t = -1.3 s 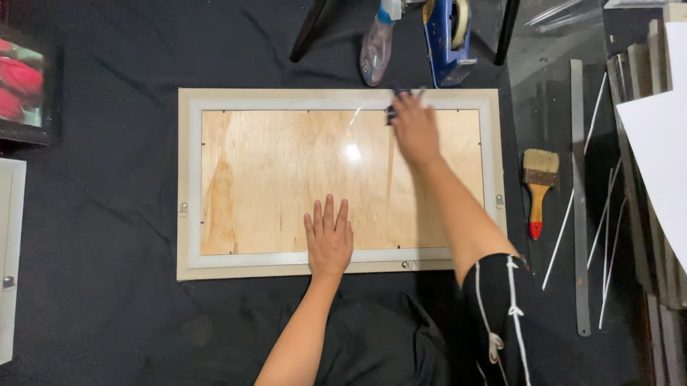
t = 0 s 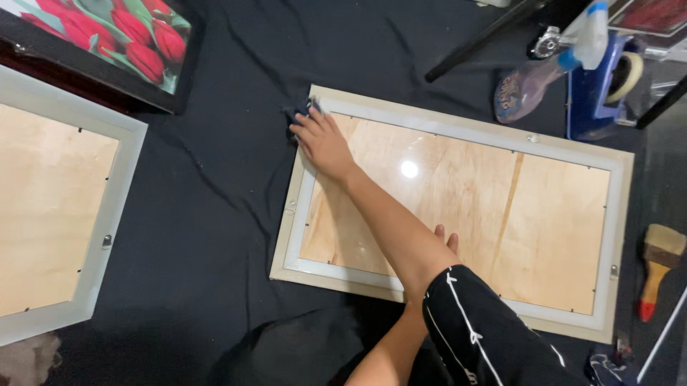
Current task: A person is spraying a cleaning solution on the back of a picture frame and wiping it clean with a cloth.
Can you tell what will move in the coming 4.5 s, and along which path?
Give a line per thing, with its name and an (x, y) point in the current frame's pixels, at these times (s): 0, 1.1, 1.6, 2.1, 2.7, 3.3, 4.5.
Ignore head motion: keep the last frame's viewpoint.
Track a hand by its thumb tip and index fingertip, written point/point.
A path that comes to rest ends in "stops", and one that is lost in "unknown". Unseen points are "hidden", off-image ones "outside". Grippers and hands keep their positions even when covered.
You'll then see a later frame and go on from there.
dark blue cleaning cloth: (302, 117) (548, 212) (346, 166) (388, 202) (598, 269) (328, 229) (596, 281)
left hand: (447, 267)/(437, 239) (457, 262)/(455, 236) (290, 217)/(286, 209) (397, 243)/(374, 214) (428, 269)/(412, 230) (288, 234)/(295, 225) (467, 309)/(455, 255)
right hand: (298, 142)/(292, 125) (524, 218)/(538, 204) (325, 190)/(330, 168) (380, 231)/(378, 208) (579, 266)/(601, 260) (316, 259)/(313, 236) (573, 290)/(587, 271)

